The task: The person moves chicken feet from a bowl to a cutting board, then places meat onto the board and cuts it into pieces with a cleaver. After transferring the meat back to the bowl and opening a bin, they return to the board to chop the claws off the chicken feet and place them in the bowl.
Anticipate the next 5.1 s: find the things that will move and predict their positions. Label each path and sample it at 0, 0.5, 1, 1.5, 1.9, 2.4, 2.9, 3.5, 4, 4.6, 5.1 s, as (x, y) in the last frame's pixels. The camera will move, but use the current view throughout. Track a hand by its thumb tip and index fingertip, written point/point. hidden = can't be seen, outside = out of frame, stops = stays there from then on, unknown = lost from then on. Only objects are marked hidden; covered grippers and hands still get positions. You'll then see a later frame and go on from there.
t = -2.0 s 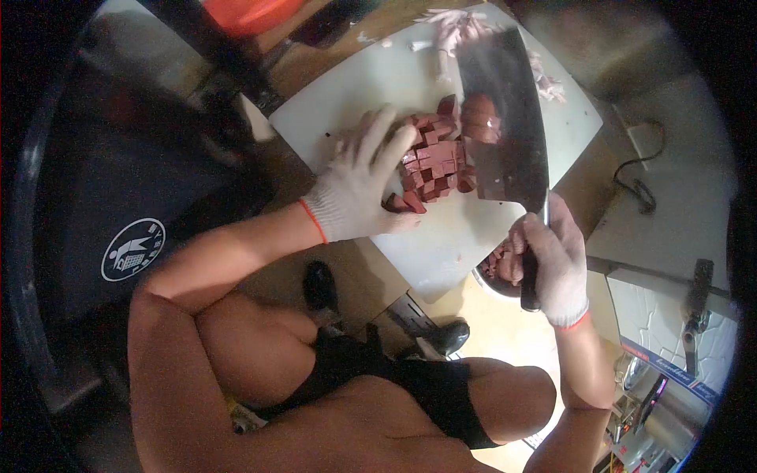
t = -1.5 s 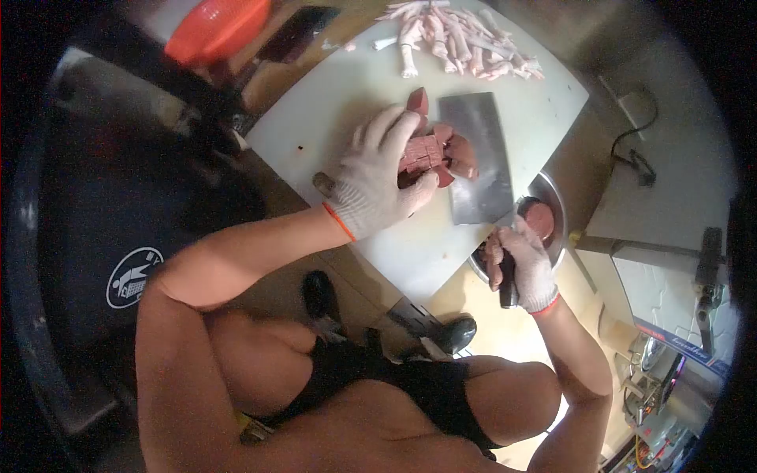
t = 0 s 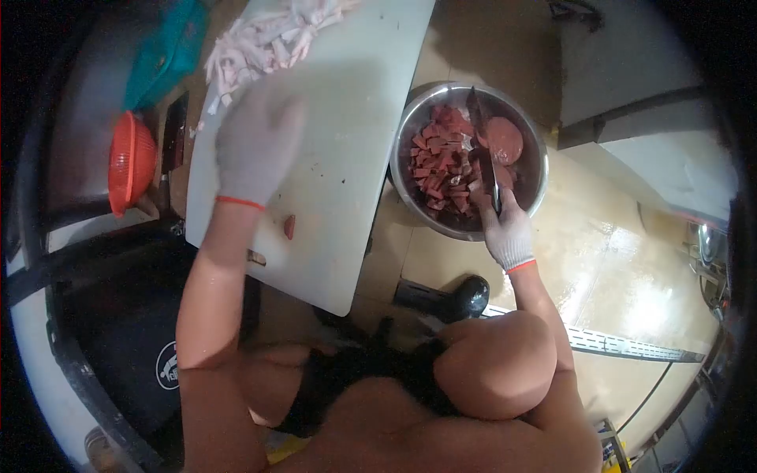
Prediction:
steel cleaver: (483, 148) (486, 161) (475, 157) (491, 139) (523, 136) (541, 127) (572, 150) (556, 156) (579, 147) (579, 153) (589, 142)
round brownish blood curd block: (502, 180) (502, 180) (502, 180) (502, 180) (502, 180) (502, 180) (502, 180) (518, 171) (518, 168) (502, 174) (503, 160)
rounded blood curd piece: (244, 143) (244, 143) (284, 141) hidden hidden hidden hidden hidden hidden hidden hidden
small blood curd sliver: (289, 226) (289, 226) (289, 226) (289, 226) (299, 224) (313, 222) hidden hidden hidden hidden hidden
left hand: (295, 105)/(283, 79) (249, 141)/(243, 124) (279, 120)/(287, 103) (477, 182)/(475, 130) (386, 189)/(389, 150) (321, 221)/(319, 208) (501, 176)/(505, 158) (509, 199)/(510, 159) (506, 152)/(517, 166) (503, 154)/(501, 164) (465, 136)/(495, 132)
right hand: (487, 199)/(491, 187) (488, 208)/(493, 184) (479, 211)/(481, 191) (488, 214)/(487, 192) (514, 199)/(515, 178) (529, 191)/(532, 173) (553, 218)/(560, 195) (544, 224)/(550, 201) (557, 221)/(560, 202) (551, 231)/(555, 216) (558, 231)/(562, 222)

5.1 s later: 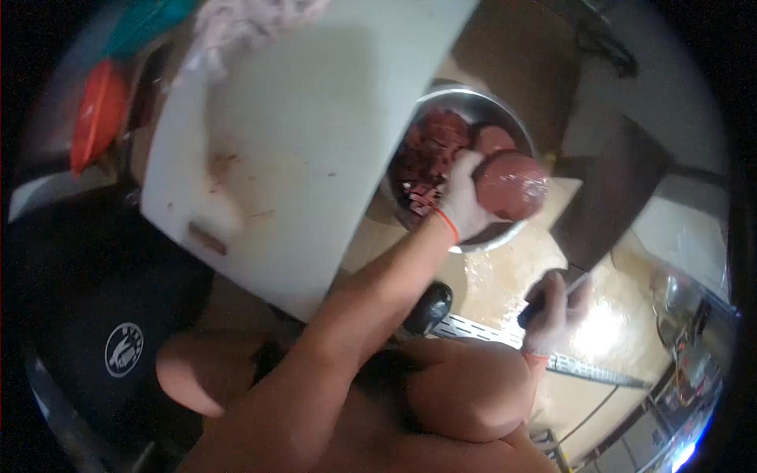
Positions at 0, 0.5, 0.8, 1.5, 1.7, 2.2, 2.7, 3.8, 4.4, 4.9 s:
steel cleaver: (609, 199) (577, 137) (492, 99) (534, 118) (347, 94) (190, 171) (198, 192) (140, 157) (248, 109) (315, 115)
round brownish blood curd block: (511, 186) (189, 121) (267, 155) (296, 150) (264, 162) (233, 173) (224, 173) (236, 166) (236, 166) (239, 175)
left hand: (480, 152)/(509, 154) (147, 123)/(183, 86) (190, 136)/(204, 125) (296, 197)/(288, 125) (246, 180)/(221, 138) (209, 252)/(194, 222) (201, 263)/(188, 237) (195, 250)/(182, 228) (231, 268)/(230, 240) (209, 199)/(221, 140)
right hand: (555, 277)/(561, 268) (532, 257)/(538, 238) (472, 274)/(476, 225) (513, 293)/(514, 252) (425, 295)/(420, 232) (281, 277)/(254, 219) (282, 290)/(266, 241) (259, 353)/(232, 283) (360, 330)/(355, 256) (395, 301)/(390, 248)

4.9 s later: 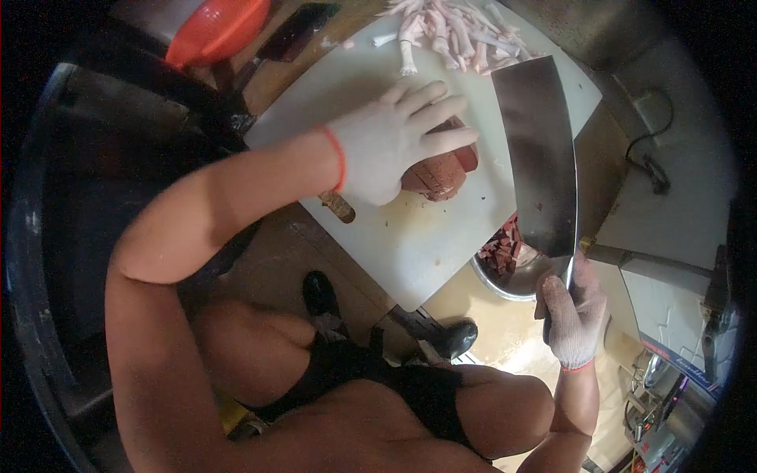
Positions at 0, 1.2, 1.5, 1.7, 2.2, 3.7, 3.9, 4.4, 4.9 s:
steel cleaver: (541, 160) (484, 162) (481, 156) (478, 127) (460, 111) (372, 150) (357, 130) (423, 102) (496, 165)
round brownish blood curd block: (435, 160) (429, 165) (426, 153) (425, 154) (419, 156) (396, 163) (396, 163) (395, 162) (430, 155)
left hand: (402, 162)/(472, 132) (418, 214)/(405, 119) (421, 193)/(405, 110) (419, 191)/(403, 116) (412, 196)/(396, 125) (371, 217)/(356, 171) (365, 214)/(351, 170) (382, 226)/(361, 153) (414, 190)/(408, 98)
right hand: (550, 278)/(548, 249) (518, 262)/(513, 225) (519, 252)/(513, 216) (526, 252)/(521, 213) (506, 242)/(500, 199) (424, 265)/(421, 216) (419, 274)/(418, 216) (462, 251)/(452, 206) (536, 231)/(518, 232)

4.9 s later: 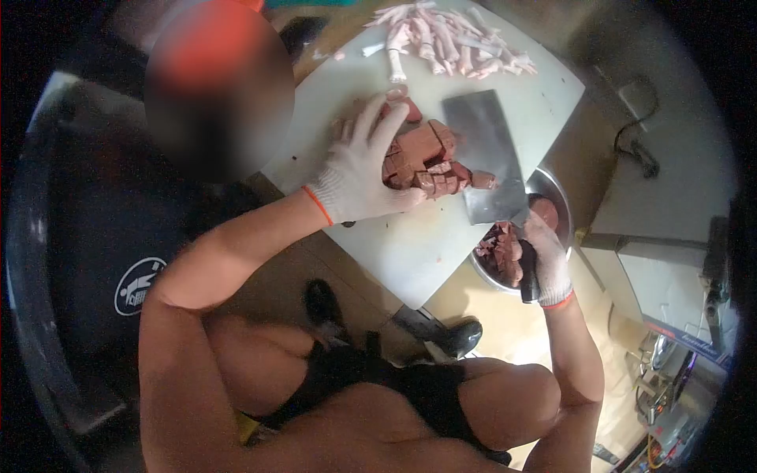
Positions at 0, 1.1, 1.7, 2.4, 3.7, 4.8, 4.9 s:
steel cleaver: (486, 160) (550, 258) (529, 221) (534, 223) (569, 234) (586, 276) (588, 274)
round brownish blood curd block: (423, 156) (557, 218) (502, 202) stops
round reddish blood curd block: (543, 214) (543, 214) (543, 214) (543, 214) (543, 214) (537, 272) (536, 275)
small dark blood curd piece: hidden hidden (458, 108) (439, 108) hidden hidden hidden
left hand: (411, 189)/(401, 103) (580, 229)/(598, 195) (467, 185)/(472, 176) (438, 122)/(434, 107) (541, 246)/(544, 230) (560, 269)/(541, 264) (560, 270)/(543, 269)
right hand: (529, 217)/(512, 221) (568, 268)/(560, 265) (534, 262)/(537, 252) (537, 262)/(536, 250) (562, 270)/(568, 256) (558, 303)/(559, 295) (559, 301)/(561, 295)

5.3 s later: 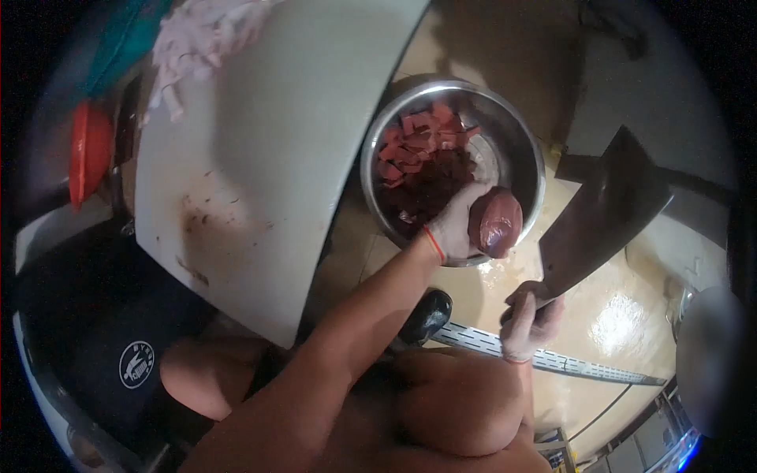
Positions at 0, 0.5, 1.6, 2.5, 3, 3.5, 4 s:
steel cleaver: (601, 219) (226, 167) (228, 159) stops
round reddish blood curd block: (496, 222) (434, 346) hidden hidden hidden hidden hidden
left hand: (487, 183)/(509, 198) (442, 296)/(469, 322) unknown
right hand: (528, 297)/(527, 284) (263, 210)/(205, 188) unknown

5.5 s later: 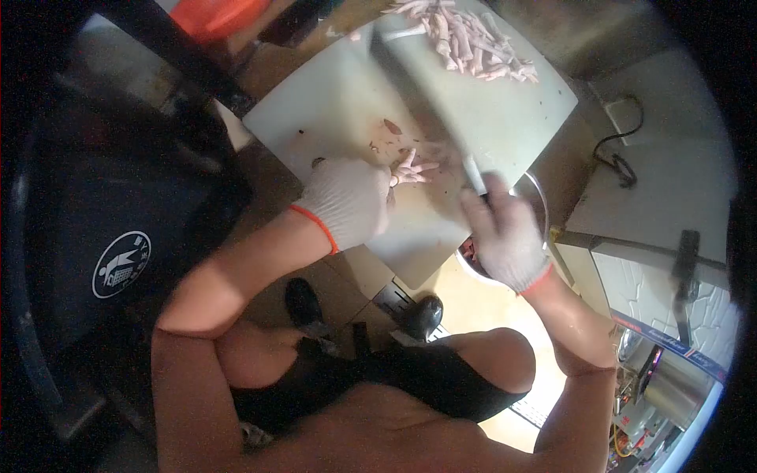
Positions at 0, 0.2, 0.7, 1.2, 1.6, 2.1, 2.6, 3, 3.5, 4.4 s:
steel cleaver: (426, 104) (436, 73) (443, 75) (400, 87) (407, 107) (446, 62) (421, 133) (400, 79) (389, 76) (368, 101)
pale chicken foot: (408, 171) (408, 174) (378, 146) (388, 153) (382, 164) (402, 172) (360, 141) (367, 167) (372, 154) (371, 153)
left hand: (387, 192)/(369, 191) (384, 193)/(369, 191) (363, 179)/(351, 165) (398, 209)/(386, 170) (358, 171)/(354, 166) (412, 226)/(402, 167) (348, 169)/(337, 154) (348, 121)/(338, 109) (350, 154)/(349, 127) (349, 152)/(344, 124)
right hand: (475, 194)/(479, 188) (485, 181)/(488, 180) (479, 172)/(477, 177) (436, 181)/(441, 176) (442, 192)/(447, 199) (462, 176)/(470, 162) (459, 230)/(469, 228) (438, 186)/(446, 184) (425, 169)/(432, 164) (412, 165)/(425, 162)

